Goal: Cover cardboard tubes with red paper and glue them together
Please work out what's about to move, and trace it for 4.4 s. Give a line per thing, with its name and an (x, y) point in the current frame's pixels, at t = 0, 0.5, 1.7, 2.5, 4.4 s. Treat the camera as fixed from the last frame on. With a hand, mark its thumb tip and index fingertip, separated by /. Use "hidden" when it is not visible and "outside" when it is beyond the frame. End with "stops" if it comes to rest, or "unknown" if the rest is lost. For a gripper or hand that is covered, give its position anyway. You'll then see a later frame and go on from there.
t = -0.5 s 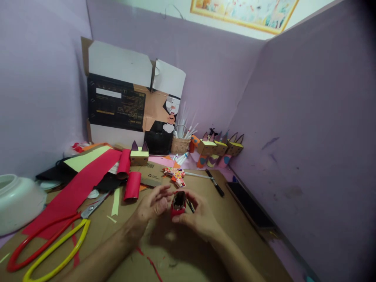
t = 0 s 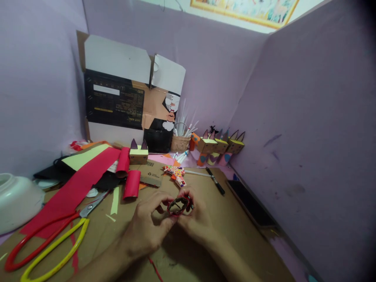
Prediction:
right hand: (174, 211)/(179, 203) (172, 214)/(178, 206) (169, 215)/(172, 195) (177, 203)/(174, 195) (188, 220)/(170, 198)

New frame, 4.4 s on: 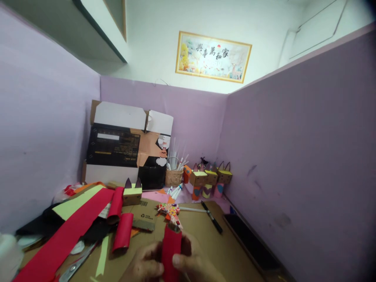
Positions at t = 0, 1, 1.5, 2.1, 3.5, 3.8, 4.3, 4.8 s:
red paper-covered cardboard tube: (172, 251) (169, 255) (170, 260) (169, 262) (167, 257) (171, 252) (170, 254) (170, 256)
right hand: (177, 269)/(162, 245) (161, 272)/(164, 240) outside/(162, 251) outside/(163, 241) (161, 272)/(160, 247) (166, 260)/(162, 244) (167, 257)/(162, 243) (173, 274)/(163, 236)

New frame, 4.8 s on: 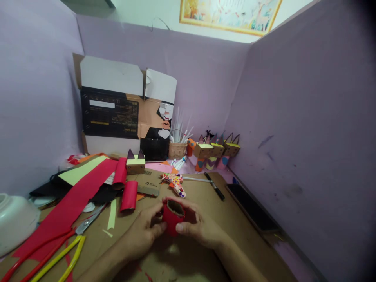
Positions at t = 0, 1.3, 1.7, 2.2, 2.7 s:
red paper-covered cardboard tube: (173, 217) (169, 216) (154, 196) (157, 201) (161, 206)
left hand: (170, 224)/(177, 206) (171, 228)/(176, 205) (155, 197)/(158, 194) (157, 202)/(159, 201) (160, 207)/(165, 204)
right hand: (176, 233)/(166, 200) (163, 236)/(165, 203) (184, 196)/(180, 191) (164, 258)/(174, 265) (160, 269)/(174, 277)

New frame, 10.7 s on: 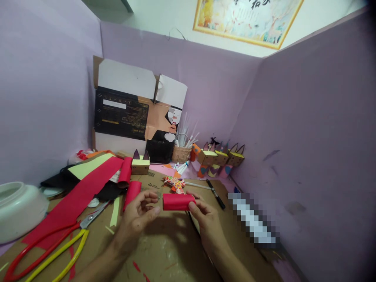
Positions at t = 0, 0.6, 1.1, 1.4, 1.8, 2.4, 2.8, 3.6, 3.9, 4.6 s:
red paper-covered cardboard tube: (179, 202) (167, 206) (171, 209) (172, 211) (172, 210) (175, 206) (171, 207) (172, 208) (172, 210) (172, 218)
left hand: (159, 205)/(156, 196) (164, 208)/(167, 204) (167, 210)/(168, 209) (168, 213)/(169, 209) (168, 215)/(168, 207) (169, 216)/(170, 205) (166, 212)/(166, 201) (162, 206)/(165, 206) (164, 209)/(161, 217) (170, 237)/(173, 207)
right hand: (189, 202)/(183, 204) (176, 220)/(173, 206) (181, 212)/(179, 215) (182, 211)/(181, 217) (181, 212)/(179, 211) (187, 207)/(183, 212) (182, 212)/(182, 216) (181, 211)/(182, 218) (184, 207)/(182, 214) (181, 214)/(184, 202)

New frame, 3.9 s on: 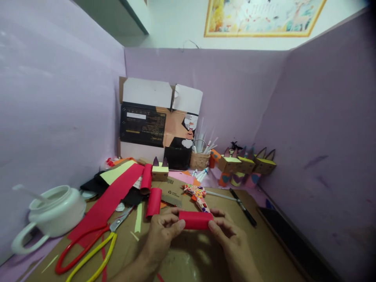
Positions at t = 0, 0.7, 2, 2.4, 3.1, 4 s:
red paper-covered cardboard tube: (196, 221) (196, 230) (201, 229) stops
red paper-covered cardboard tube: (154, 202) (154, 202) (155, 197) (157, 199) (189, 227) (188, 225)
left hand: (187, 220)/(185, 228) (195, 251)/(196, 217) (159, 200)/(148, 197) (157, 205)/(154, 193) (193, 241)/(195, 224) (191, 240)/(196, 227)
right hand: (209, 220)/(206, 227) (205, 226)/(208, 214) (197, 237)/(196, 212) (199, 234)/(197, 210) (196, 240)/(195, 214) (196, 241)/(192, 223)

